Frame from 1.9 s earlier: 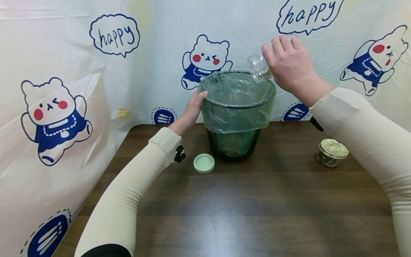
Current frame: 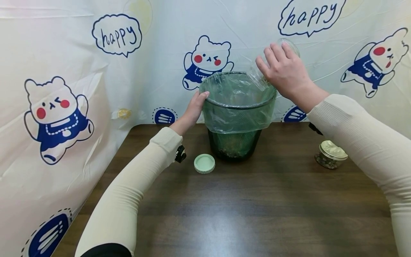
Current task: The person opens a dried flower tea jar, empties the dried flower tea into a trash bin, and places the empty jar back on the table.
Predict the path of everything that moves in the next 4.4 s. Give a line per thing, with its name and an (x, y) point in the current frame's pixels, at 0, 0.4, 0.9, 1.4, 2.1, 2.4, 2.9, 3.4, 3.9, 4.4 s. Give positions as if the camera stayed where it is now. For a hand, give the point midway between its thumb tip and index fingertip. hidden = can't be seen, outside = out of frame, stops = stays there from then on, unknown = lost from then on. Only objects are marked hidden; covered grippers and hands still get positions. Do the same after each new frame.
clear glass jar: (274, 64) (273, 63) (271, 63) (269, 63) (266, 64) (264, 64) (262, 67) (260, 68) (264, 65) (278, 59)
right hand: (262, 61) (261, 62) (259, 61) (253, 61) (249, 63) (249, 65) (246, 69) (245, 73) (249, 67) (266, 54)

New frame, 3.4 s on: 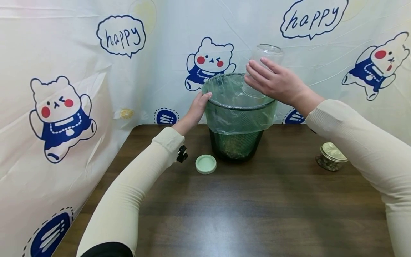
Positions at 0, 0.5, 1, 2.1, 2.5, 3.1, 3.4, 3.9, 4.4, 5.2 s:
clear glass jar: (263, 70) (267, 67) (281, 61) (301, 80) (299, 97) (289, 122) (279, 135) (263, 151) (251, 159) (244, 164)
right hand: (248, 74) (251, 69) (269, 55) (296, 80) (294, 96) (284, 120) (274, 133) (257, 151) (246, 159) (239, 164)

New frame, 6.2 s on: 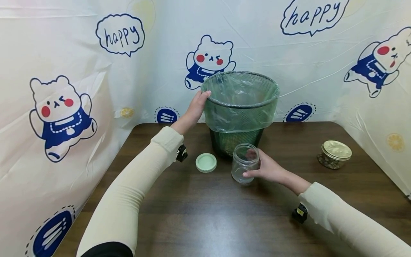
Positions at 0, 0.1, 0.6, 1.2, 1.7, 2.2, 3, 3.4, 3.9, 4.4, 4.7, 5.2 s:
dried flower tea jar with gold lid: (335, 155) (335, 155) (335, 155) (335, 155) (335, 155) (332, 154) (332, 154) (333, 155) (330, 151) (324, 141) (316, 135) (302, 129)
right hand: (240, 161) (241, 161) (261, 148) (307, 129) (334, 135) (337, 148) (326, 156) (326, 156) (323, 152) (316, 141) (306, 134) (293, 130)

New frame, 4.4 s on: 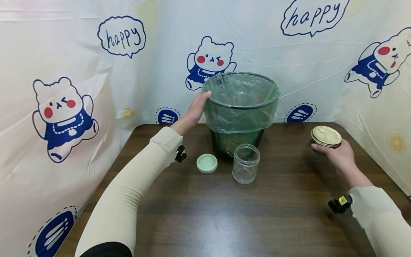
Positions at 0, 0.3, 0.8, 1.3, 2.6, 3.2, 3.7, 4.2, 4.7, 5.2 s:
dried flower tea jar with gold lid: (324, 141) (315, 135) (301, 129) (288, 133) (252, 150) (240, 164) (237, 169) stops
left hand: (203, 89) (204, 89) (202, 88) (196, 90) (200, 125) (224, 155) (226, 162) stops
right hand: (317, 141) (307, 135) (293, 130) (280, 133) (244, 152) (232, 167) (230, 172) stops

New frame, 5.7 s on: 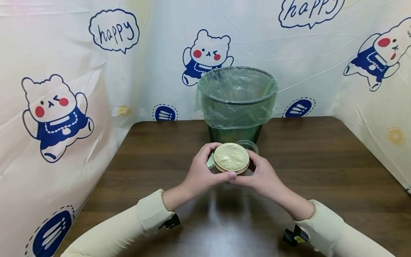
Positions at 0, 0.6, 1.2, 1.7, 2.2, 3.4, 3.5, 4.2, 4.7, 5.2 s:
dried flower tea jar with gold lid: (231, 162) (228, 173) (230, 164) (229, 159) (230, 163) (231, 158) (231, 158) (231, 160) (232, 167) (234, 164)
right hand: (226, 165) (225, 177) (225, 167) (225, 161) (225, 166) (226, 162) (225, 162) (226, 162) (228, 170) (229, 166)

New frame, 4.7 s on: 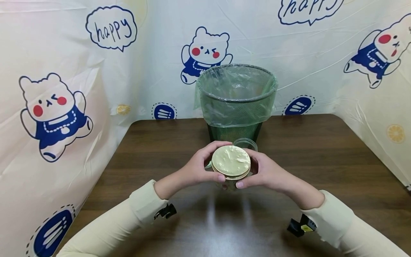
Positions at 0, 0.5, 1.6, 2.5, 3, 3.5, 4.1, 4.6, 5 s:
dried flower tea jar with gold lid: (231, 166) (233, 162) (234, 157) (235, 166) (235, 159) (234, 157) (233, 169) (234, 162) (234, 158)
right hand: (227, 169) (227, 165) (228, 161) (231, 169) (230, 162) (228, 161) (228, 172) (229, 166) (228, 163)

